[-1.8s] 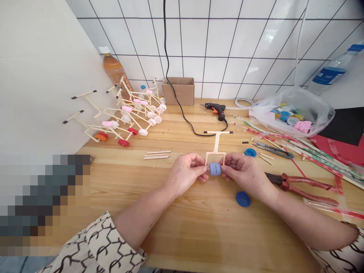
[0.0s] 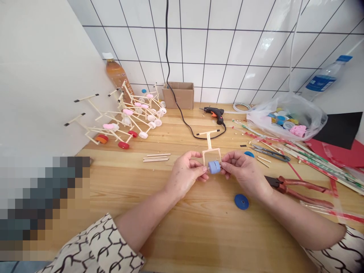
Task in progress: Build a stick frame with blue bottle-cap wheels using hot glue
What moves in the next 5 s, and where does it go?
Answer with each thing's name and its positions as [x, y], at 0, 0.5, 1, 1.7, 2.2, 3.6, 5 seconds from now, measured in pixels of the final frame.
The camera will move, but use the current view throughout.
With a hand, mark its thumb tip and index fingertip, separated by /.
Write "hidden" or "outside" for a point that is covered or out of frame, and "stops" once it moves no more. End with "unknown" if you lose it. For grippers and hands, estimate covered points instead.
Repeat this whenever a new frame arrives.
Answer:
wooden stick fork frame with black-tipped handlebar: [210, 149] [210, 149] [210, 149] [211, 150] [211, 152] [203, 150] [214, 157]
light blue bottle-cap wheel on stick axle: [214, 167] [215, 168] [214, 168] [214, 169] [213, 171] [210, 184] [210, 184]
left hand: [208, 167]/[203, 157] [208, 169]/[205, 150] [207, 170]/[205, 149] [206, 169]/[204, 150] [206, 171]/[204, 155] [212, 163]/[209, 155] [210, 163]/[210, 168]
right hand: [218, 162]/[224, 162] [219, 162]/[224, 162] [218, 163]/[223, 164] [218, 165]/[223, 164] [217, 166]/[222, 165] [214, 175]/[208, 174] [221, 159]/[220, 163]

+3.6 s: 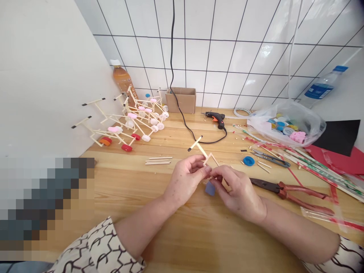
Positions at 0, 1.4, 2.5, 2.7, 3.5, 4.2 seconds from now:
wooden stick fork frame with black-tipped handlebar: [205, 155] [215, 161] [206, 162] stops
left hand: [213, 167]/[210, 159] [211, 168]/[211, 172] [198, 170]/[203, 164] [199, 171]/[204, 165] stops
right hand: [215, 180]/[209, 178] [222, 163]/[221, 168] [217, 164]/[212, 163] [217, 166]/[212, 164] [216, 166]/[211, 165] [228, 126]/[226, 129]

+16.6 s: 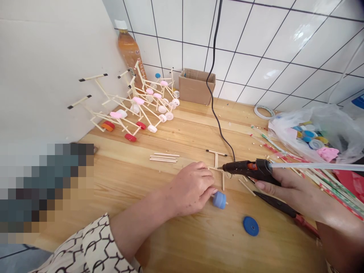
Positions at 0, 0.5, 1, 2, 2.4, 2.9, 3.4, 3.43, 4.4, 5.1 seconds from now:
black and orange hot glue gun: [251, 170] [252, 170] [252, 170] [250, 169] [250, 169] [250, 169] [250, 170] [250, 170] [258, 168] [269, 104]
right hand: [255, 184]/[246, 177] [255, 184]/[247, 177] [256, 184]/[248, 179] [253, 182]/[245, 175] [253, 184]/[247, 177] [254, 185]/[246, 179] [254, 185]/[248, 181] [254, 185]/[248, 181] [259, 181]/[249, 174] [267, 107]/[261, 112]

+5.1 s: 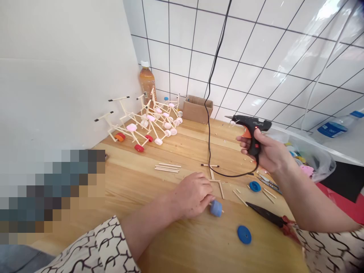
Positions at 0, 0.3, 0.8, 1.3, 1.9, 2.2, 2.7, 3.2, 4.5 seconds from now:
black and orange hot glue gun: [251, 128] [232, 130] [222, 130] [222, 132] [221, 133] [220, 132] [223, 136] stops
left hand: [215, 198]/[209, 201] [216, 197]/[208, 201] [215, 198]/[207, 201] [213, 194]/[208, 197] [207, 183]/[205, 187] [204, 179]/[203, 184] [202, 178]/[203, 182] [202, 180]/[204, 183] [202, 182]/[204, 184]
right hand: [251, 130]/[246, 133] [230, 126]/[228, 128] [219, 130]/[220, 130] unknown

